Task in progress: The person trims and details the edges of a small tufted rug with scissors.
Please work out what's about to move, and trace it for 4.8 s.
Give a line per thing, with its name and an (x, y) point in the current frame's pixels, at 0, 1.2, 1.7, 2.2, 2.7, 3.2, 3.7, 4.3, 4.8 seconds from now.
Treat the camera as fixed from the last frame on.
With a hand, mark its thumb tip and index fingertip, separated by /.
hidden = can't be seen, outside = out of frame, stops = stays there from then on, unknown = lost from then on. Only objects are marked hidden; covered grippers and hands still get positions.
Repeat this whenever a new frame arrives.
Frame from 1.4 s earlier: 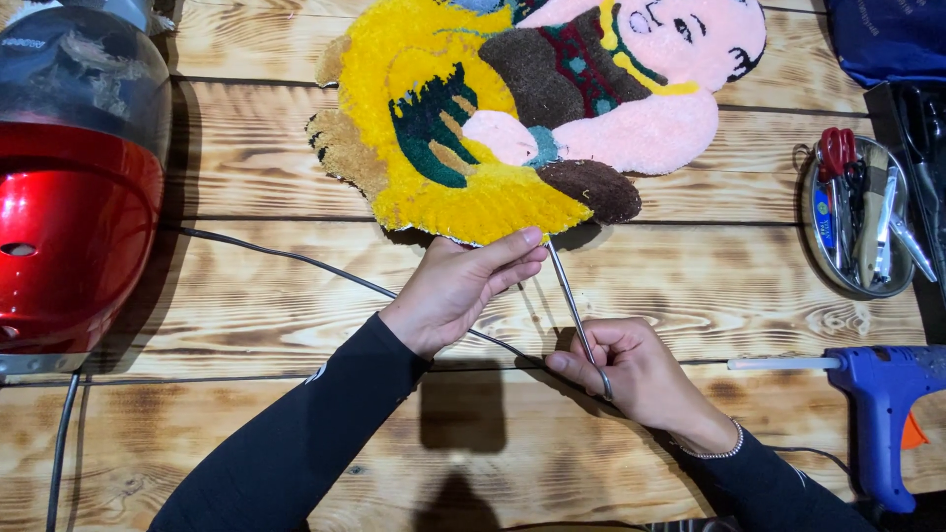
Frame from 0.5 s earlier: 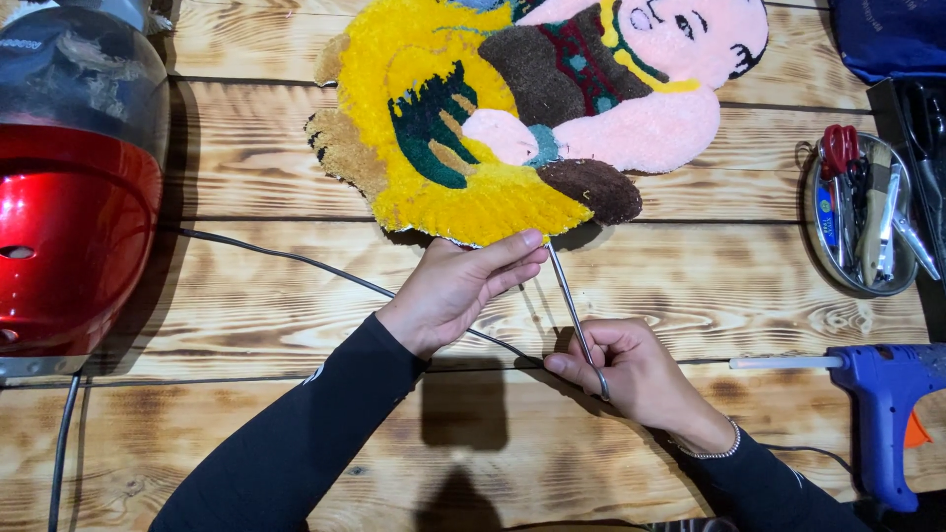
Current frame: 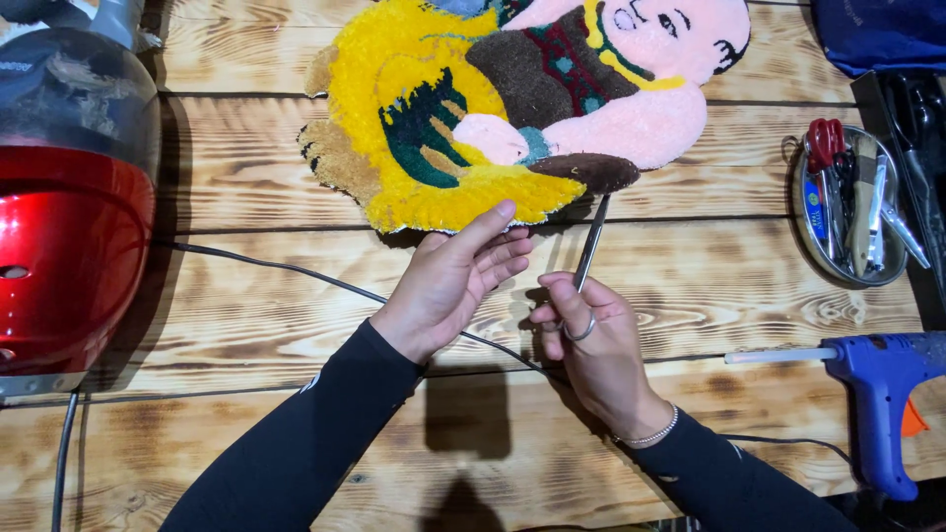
silver metal scissors: (587, 257) (628, 261) (570, 113) (576, 145) (580, 152) (542, 197) (545, 188) (547, 201) (550, 179)
left hand: (500, 211)/(517, 215) (504, 236)/(516, 223) (526, 259)/(519, 230) (538, 254)/(524, 224) (544, 263)/(535, 235) (547, 266)/(542, 245) (546, 257)/(547, 244) (541, 252)/(542, 232) (542, 251)/(541, 232)
right hand: (561, 288)/(541, 290) (569, 260)/(580, 245) (556, 170)/(561, 159) (556, 213)/(563, 212) (560, 216)/(562, 211) (556, 251)/(564, 214) (560, 250)/(565, 219) (558, 249)/(577, 210) (556, 239)/(576, 203)

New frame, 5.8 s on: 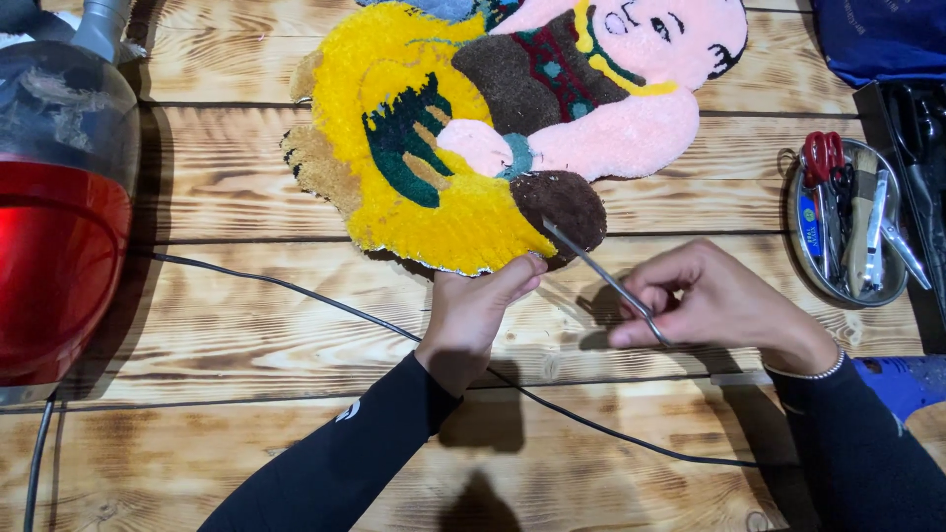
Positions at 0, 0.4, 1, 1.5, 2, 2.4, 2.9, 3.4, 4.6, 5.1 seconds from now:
silver metal scissors: (603, 275) (615, 302) (613, 295) (612, 293) (613, 292) (612, 288) (612, 289) (611, 288) (606, 296) (608, 296)
right hand: (614, 329)/(648, 315) (636, 362)/(686, 325) (626, 345)/(685, 319) (626, 346)/(685, 315) (621, 338)/(684, 308) (624, 336)/(689, 308) (630, 344)/(689, 312) (626, 342)/(687, 308) (617, 350)/(683, 317) (612, 344)/(679, 316)

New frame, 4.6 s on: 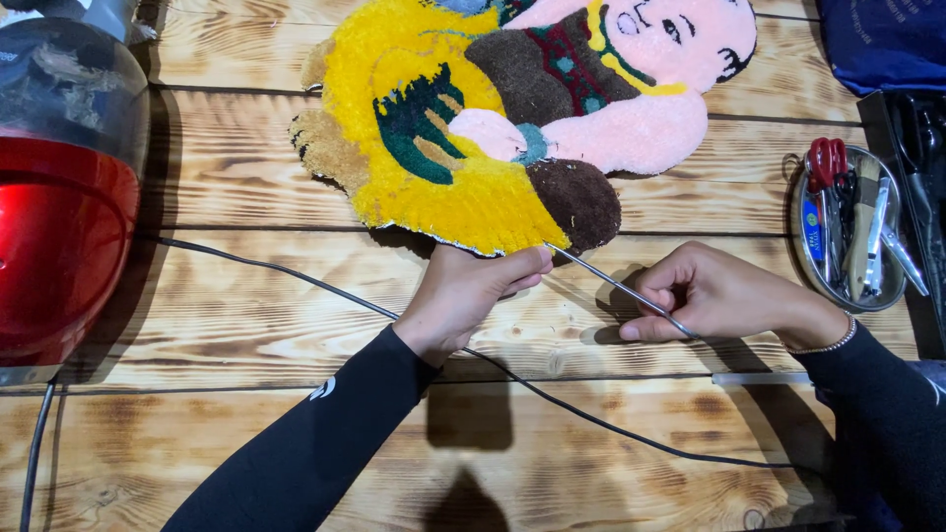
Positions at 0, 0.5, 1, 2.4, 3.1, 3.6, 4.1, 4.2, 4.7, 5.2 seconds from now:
right hand: (628, 339)/(693, 307) (623, 332)/(690, 307) (637, 340)/(696, 306) (633, 345)/(687, 314) (615, 334)/(681, 309) (622, 342)/(694, 312) (615, 338)/(688, 310) stops

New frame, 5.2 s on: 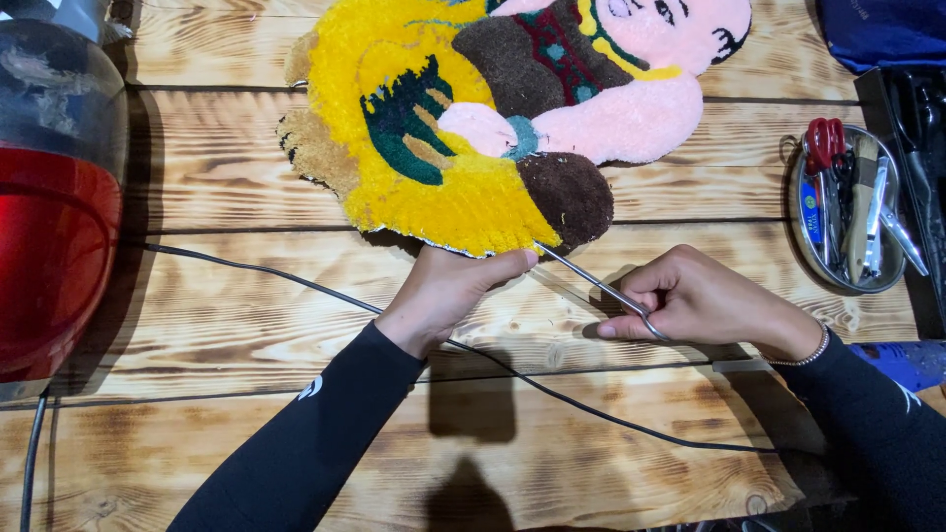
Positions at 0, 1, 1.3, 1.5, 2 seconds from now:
silver metal scissors: (600, 285) (591, 305) stops
right hand: (607, 333)/(678, 309) (583, 357)/(649, 351) (575, 351)/(643, 345) stops

